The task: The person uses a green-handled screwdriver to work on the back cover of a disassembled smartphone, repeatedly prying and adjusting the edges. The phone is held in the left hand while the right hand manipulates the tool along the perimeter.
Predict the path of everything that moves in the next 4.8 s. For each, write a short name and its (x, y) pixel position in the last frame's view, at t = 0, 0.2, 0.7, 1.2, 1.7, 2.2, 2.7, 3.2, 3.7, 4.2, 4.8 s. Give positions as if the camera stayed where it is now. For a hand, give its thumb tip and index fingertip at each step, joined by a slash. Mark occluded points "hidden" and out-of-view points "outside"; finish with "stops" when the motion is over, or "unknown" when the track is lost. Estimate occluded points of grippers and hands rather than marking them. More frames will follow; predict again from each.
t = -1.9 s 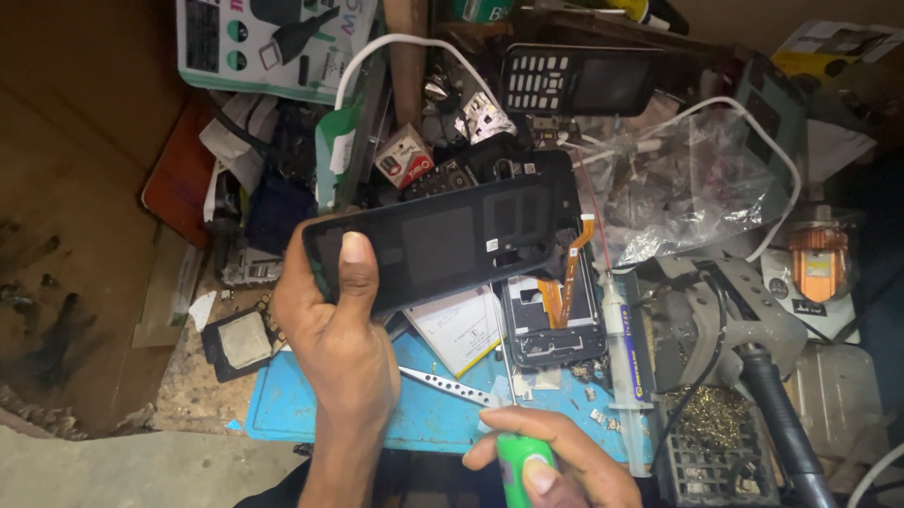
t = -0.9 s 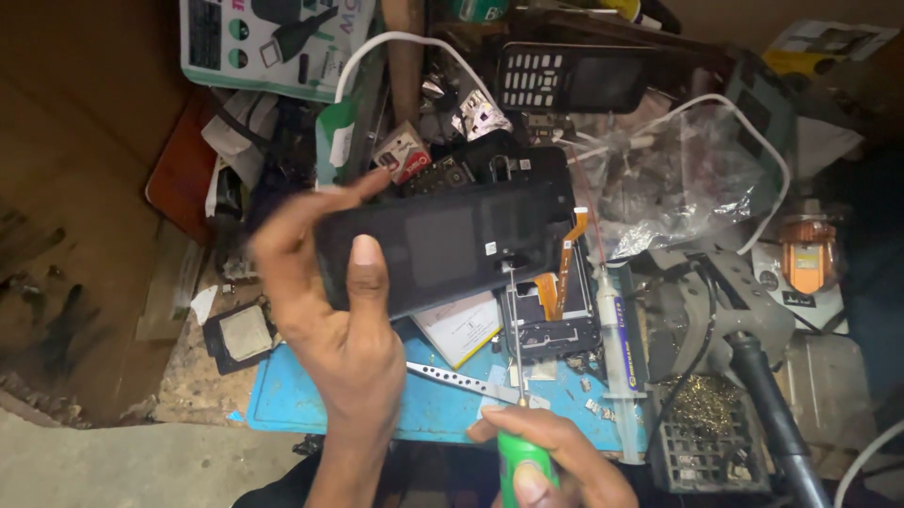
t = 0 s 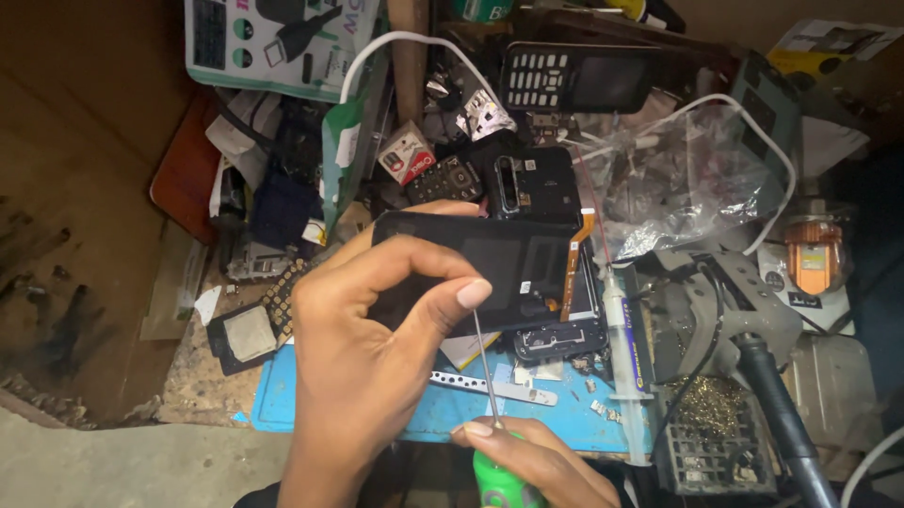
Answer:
black phone back cover: (487, 265) (486, 278) (447, 249) (567, 342) (582, 348) (581, 349) (464, 196) (466, 207) (475, 227) stops
green-handled screwdriver: (499, 446) (493, 446) (500, 445) (598, 422) (615, 429) (618, 435) (545, 421) (498, 445) (491, 452) (487, 455) (471, 464)
left hand: (479, 287)/(462, 280) (468, 267)/(444, 278) (304, 215)/(340, 254) (481, 271)/(478, 289) (280, 248)/(335, 274) (492, 283)/(475, 205) (409, 240)/(404, 211) (372, 235)/(395, 218) (377, 241)/(402, 226) stops
right hand: (477, 503)/(475, 431) (476, 496)/(472, 429) (480, 487)/(478, 412) (574, 493)/(598, 380) (587, 486)/(603, 375) (625, 448)/(599, 388) (535, 466)/(535, 376) (505, 477)/(482, 406) (496, 471)/(460, 429) (496, 482)/(465, 442) (478, 487)/(447, 445)

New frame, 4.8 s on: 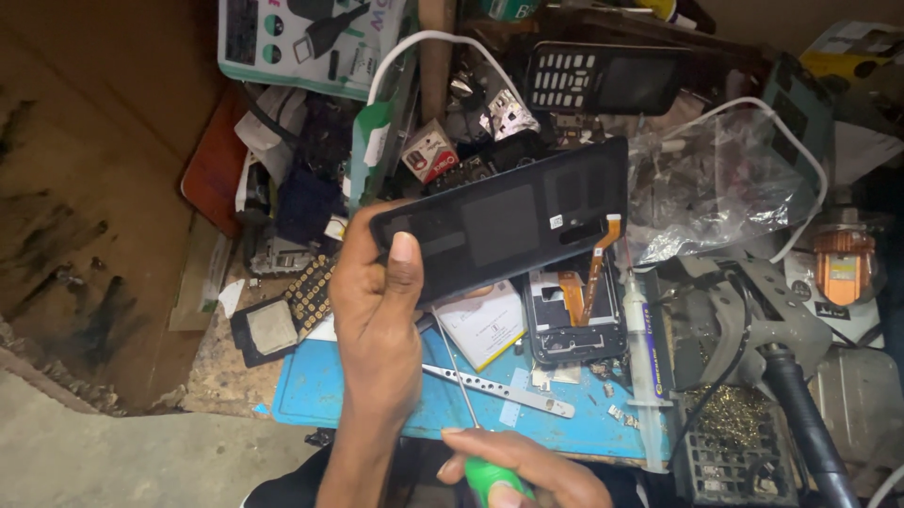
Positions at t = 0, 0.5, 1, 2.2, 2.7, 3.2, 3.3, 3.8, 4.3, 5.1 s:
green-handled screwdriver: (486, 460) (491, 459) (506, 449) (515, 440) (497, 433) (517, 443) (520, 445) (527, 441) (527, 443) (532, 436)
right hand: (493, 483)/(461, 440) (500, 478)/(463, 442) (517, 466)/(484, 432) (525, 464)/(494, 428) (483, 432)/(481, 457) (504, 435)/(492, 457) (515, 443)/(490, 431) (524, 460)/(503, 425) (530, 453)/(503, 426) (537, 468)/(513, 422)

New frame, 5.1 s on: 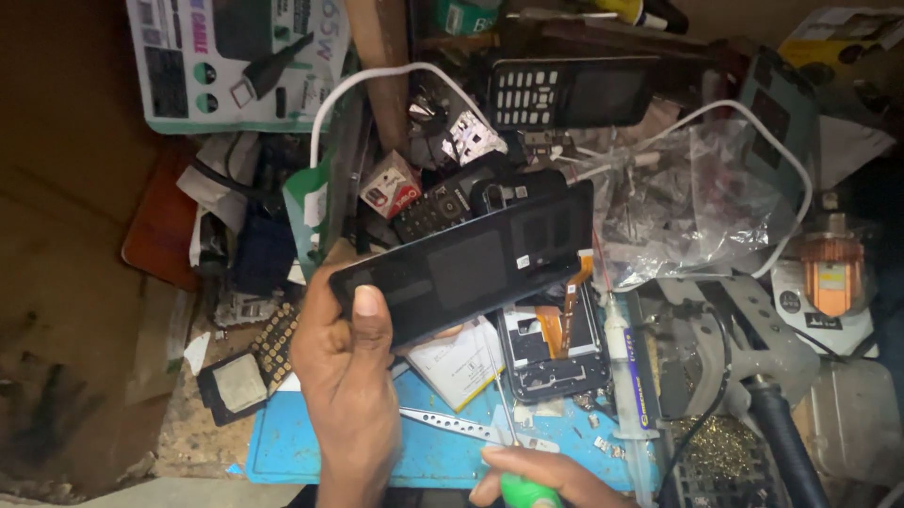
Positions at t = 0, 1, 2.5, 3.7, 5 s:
right hand: outside/(502, 461) (530, 501)/(493, 461) outside/(484, 463) (537, 507)/(488, 460) (537, 502)/(495, 461)

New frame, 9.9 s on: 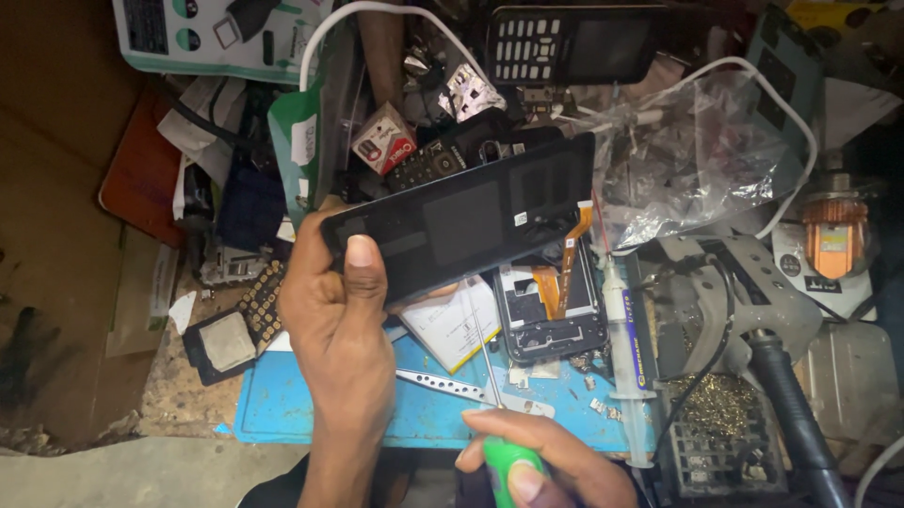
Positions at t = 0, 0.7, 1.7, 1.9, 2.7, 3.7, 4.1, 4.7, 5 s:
black phone back cover: (462, 222) (462, 221) (455, 232) (453, 235) (501, 269) (616, 330) (605, 344) (595, 350) (594, 341)
green-handled screwdriver: (506, 440) (507, 436) (513, 443) (509, 449) (488, 453) (613, 427) (630, 437) (621, 445) (612, 426)
left hand: (358, 239)/(382, 218) (360, 241)/(384, 220) (381, 242)/(399, 223) (394, 250)/(408, 245) (446, 275)/(437, 285) (549, 294)/(522, 315) (399, 304)/(418, 358) (423, 256)/(450, 187) (482, 290)/(486, 249)
right hand: (523, 460)/(481, 425) (522, 458)/(480, 421) (513, 488)/(482, 424) (508, 500)/(478, 437) outside/(447, 480) (589, 487)/(617, 355) (643, 385)/(552, 385) (629, 387)/(545, 383) (593, 489)/(608, 367)

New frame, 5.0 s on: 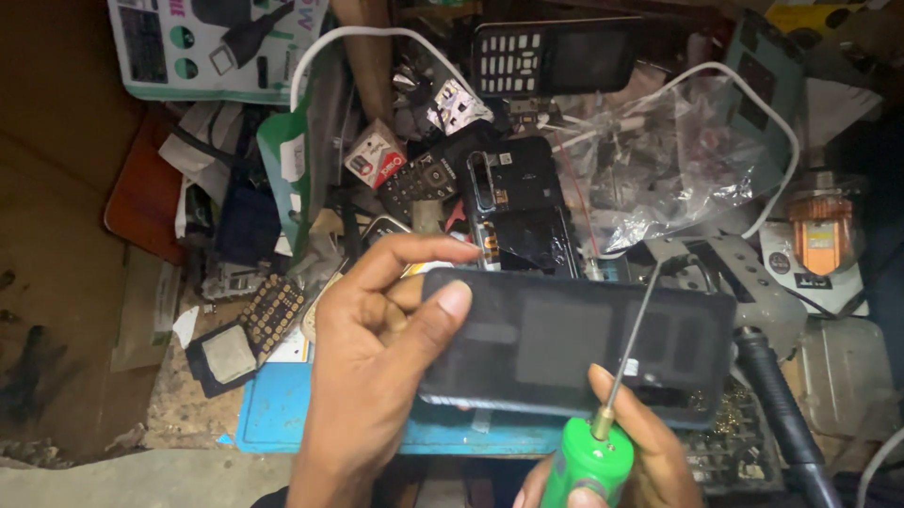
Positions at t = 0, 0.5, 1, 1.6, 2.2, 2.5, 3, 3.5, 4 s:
black phone back cover: (575, 346) (456, 228) (455, 220) (451, 229) (452, 232) (452, 233) (453, 232) (450, 230) (449, 225)
green-handled screwdriver: (600, 430) (571, 420) (489, 450) (480, 469) (469, 480) (466, 482) (461, 483) (452, 481) (447, 477)
left hand: (458, 300)/(464, 260) (350, 244)/(394, 219) (342, 246)/(391, 212) (337, 257)/(382, 227) (340, 259)/(382, 229) (343, 260)/(387, 229) (346, 263)/(386, 229) (341, 260)/(386, 229) (339, 253)/(384, 222)
right hand: (581, 494)/(596, 372) (555, 480)/(572, 367) (484, 489)/(479, 395) (480, 488)/(452, 434) outside/(438, 443) outside/(435, 444) outside/(430, 447) outside/(421, 443) (443, 507)/(418, 437)

